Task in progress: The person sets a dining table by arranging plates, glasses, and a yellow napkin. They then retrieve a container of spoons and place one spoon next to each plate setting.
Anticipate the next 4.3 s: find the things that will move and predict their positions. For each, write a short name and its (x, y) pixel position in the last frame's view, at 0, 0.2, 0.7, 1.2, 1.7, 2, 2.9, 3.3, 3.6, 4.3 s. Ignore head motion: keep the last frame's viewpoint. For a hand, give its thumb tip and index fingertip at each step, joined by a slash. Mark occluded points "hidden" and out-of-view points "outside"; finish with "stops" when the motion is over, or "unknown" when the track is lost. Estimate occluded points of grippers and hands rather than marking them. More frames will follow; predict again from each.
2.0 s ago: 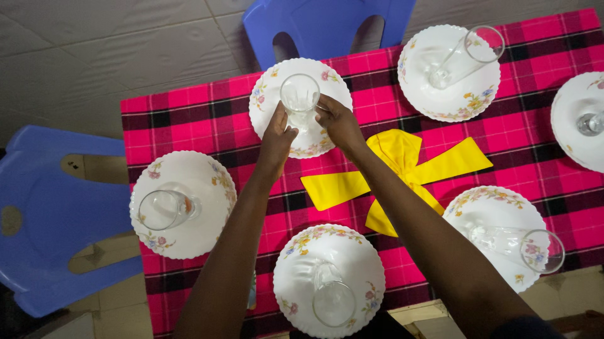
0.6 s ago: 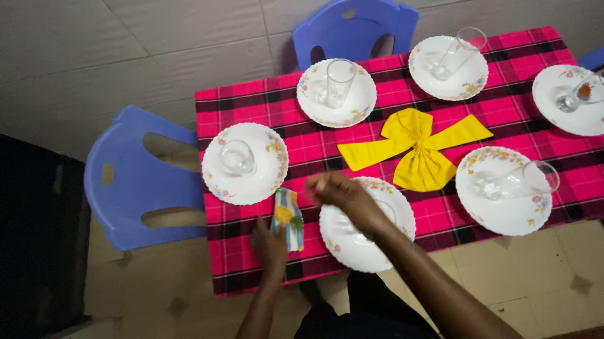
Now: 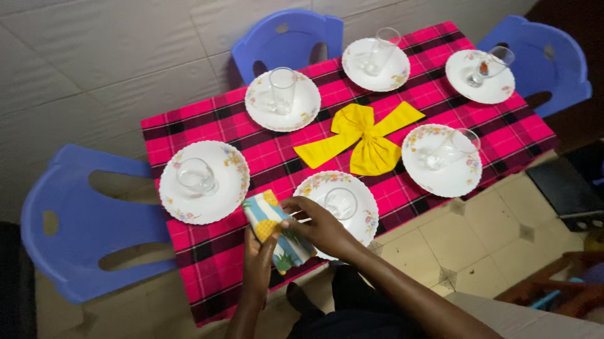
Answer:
pineapple-print striped cloth: (277, 231) (278, 225) (252, 229) outside outside outside outside hidden hidden hidden
yellow bow-shaped napkin: (364, 135) (364, 135) (364, 135) (364, 135) (364, 135) (364, 135) (364, 135) (364, 135) (364, 135) (317, 135)
left hand: (273, 235)/(266, 219) (280, 234)/(271, 214) (251, 224)/(259, 222) outside/(220, 330) outside outside outside (399, 176)/(390, 171) (338, 145)/(334, 142) (288, 125)/(289, 122)
right hand: (285, 222)/(284, 204) (286, 224)/(288, 199) (285, 211)/(278, 196) (256, 331)/(234, 316) outside outside outside (387, 164)/(376, 160) (377, 95)/(375, 96) (366, 103)/(367, 92)

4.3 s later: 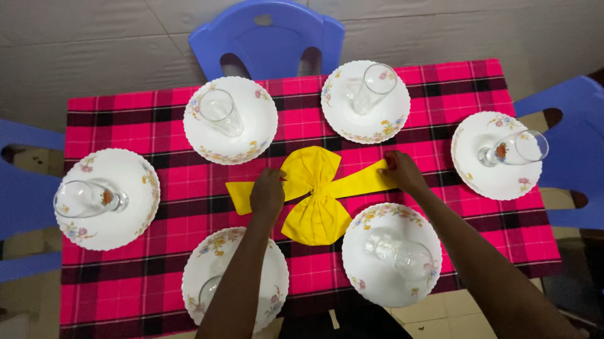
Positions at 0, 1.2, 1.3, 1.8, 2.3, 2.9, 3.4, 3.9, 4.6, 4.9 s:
white floral plate: (392, 254) (392, 254) (392, 254) (392, 254) (392, 254) (392, 254) (388, 262) (391, 267) (380, 283) (380, 283)
left hand: (280, 180)/(282, 176) (326, 182)/(313, 174) (327, 182)/(315, 173) (327, 186)/(310, 173) (326, 206)/(312, 197) (312, 218)/(304, 212) (331, 252)/(332, 251) (336, 257)/(336, 254) (316, 272)/(313, 261) (298, 329)/(299, 309)
right hand: (380, 171)/(387, 158) (379, 174)/(385, 168) (380, 176)/(387, 169) (391, 174)/(400, 167) (404, 181)/(403, 180) (413, 189)/(409, 190) (422, 224)/(419, 229) (422, 234)/(420, 236) (464, 216)/(451, 221) (467, 238)/(449, 234)

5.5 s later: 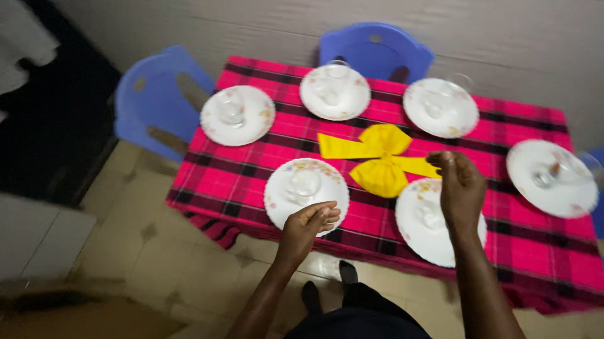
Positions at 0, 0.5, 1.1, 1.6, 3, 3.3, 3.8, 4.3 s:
white floral plate: (307, 197) (307, 197) (307, 197) (307, 197) (282, 210) (281, 209) (274, 199) (274, 199)
left hand: (325, 209)/(334, 204) (211, 244)/(225, 229) (203, 305)/(211, 295) (231, 227)/(234, 223) (241, 217)/(243, 213) (242, 217)/(243, 212) (237, 216)/(244, 218) (235, 225)/(239, 229)
right hand: (448, 154)/(435, 156) (223, 186)/(221, 192) (208, 252)/(203, 257) (323, 203)/(327, 202) (318, 217)/(319, 217) (319, 219)/(317, 227) (324, 228)/(320, 233) (362, 272)/(356, 276)

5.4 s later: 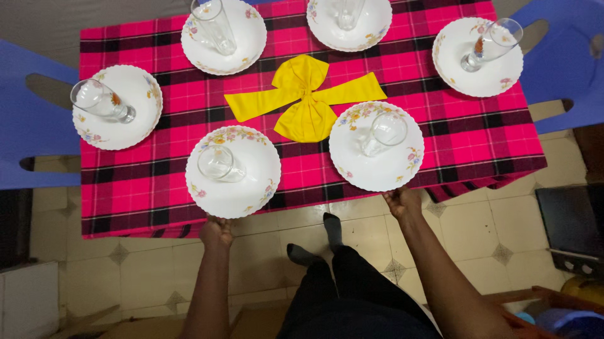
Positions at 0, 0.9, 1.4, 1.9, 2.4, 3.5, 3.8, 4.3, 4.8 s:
left hand: (212, 213)/(212, 211) (213, 215)/(215, 213) (210, 211)/(212, 212) (224, 218)/(234, 229) (319, 169)/(320, 164) (330, 165)/(329, 164) (318, 174)/(317, 174) (319, 173)/(316, 171) (304, 192)/(307, 184)
right hand: (395, 181)/(393, 180) (396, 186)/(394, 184) (399, 183)/(395, 180) (425, 170)/(418, 177) (426, 150)/(419, 150) (438, 141)/(426, 149) (440, 144)/(428, 151) (461, 129)/(447, 137) (404, 97)/(385, 104)

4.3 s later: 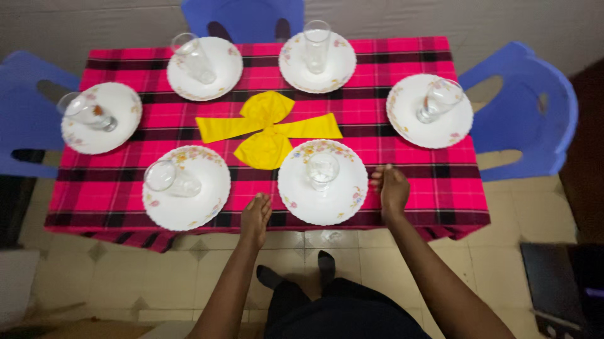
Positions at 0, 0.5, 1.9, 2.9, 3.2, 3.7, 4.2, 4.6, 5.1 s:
white floral plate: (429, 111) (429, 111) (429, 111) (429, 111) (432, 97) (430, 99) (426, 100) (413, 100) (413, 100)
left hand: (258, 195)/(262, 194) (211, 209)/(223, 203) (407, 171)/(406, 168) (406, 140)/(397, 139) (423, 141)/(409, 140) (440, 133)/(416, 138) (442, 131)/(419, 137) (441, 145)/(427, 144) (436, 261)/(427, 252)
right hand: (389, 165)/(377, 171) (273, 129)/(265, 135) (476, 151)/(462, 158) (463, 81)/(459, 77) (453, 74)/(449, 69) (451, 74)/(443, 70) (448, 71)/(440, 67) (488, 16)/(486, 2) (436, 235)/(426, 240)

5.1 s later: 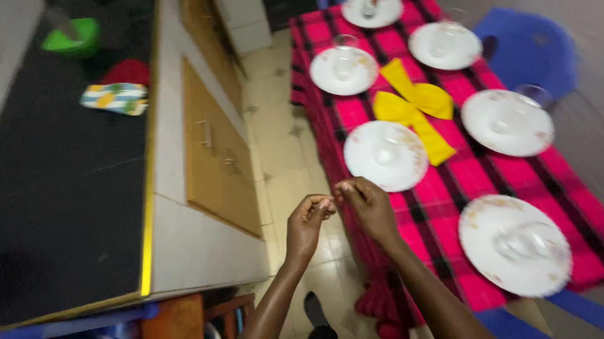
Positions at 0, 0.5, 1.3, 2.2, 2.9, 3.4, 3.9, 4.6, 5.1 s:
green plastic bowl: (73, 39) (73, 39) (73, 39) (96, 22) outside (365, 29) (417, 78) (432, 108) (437, 113)
bunch of metal spoons: (64, 26) (64, 26) (64, 26) (85, 6) outside (365, 6) (421, 59) (436, 91) (441, 96)
left hand: (325, 201)/(330, 199) (231, 120)/(233, 120) (106, 35)/(97, 40) (54, 10)/(73, 23) outside (347, 9)/(355, 13) (407, 49)/(413, 58) (426, 78)/(428, 89) (424, 87)/(425, 93)
right hand: (345, 185)/(339, 188) (240, 119)/(240, 122) (162, 22)/(164, 25) (111, 9)/(117, 13) outside (389, 39)/(396, 41) (435, 90)/(443, 93) (450, 122)/(453, 123) (455, 126)/(457, 131)

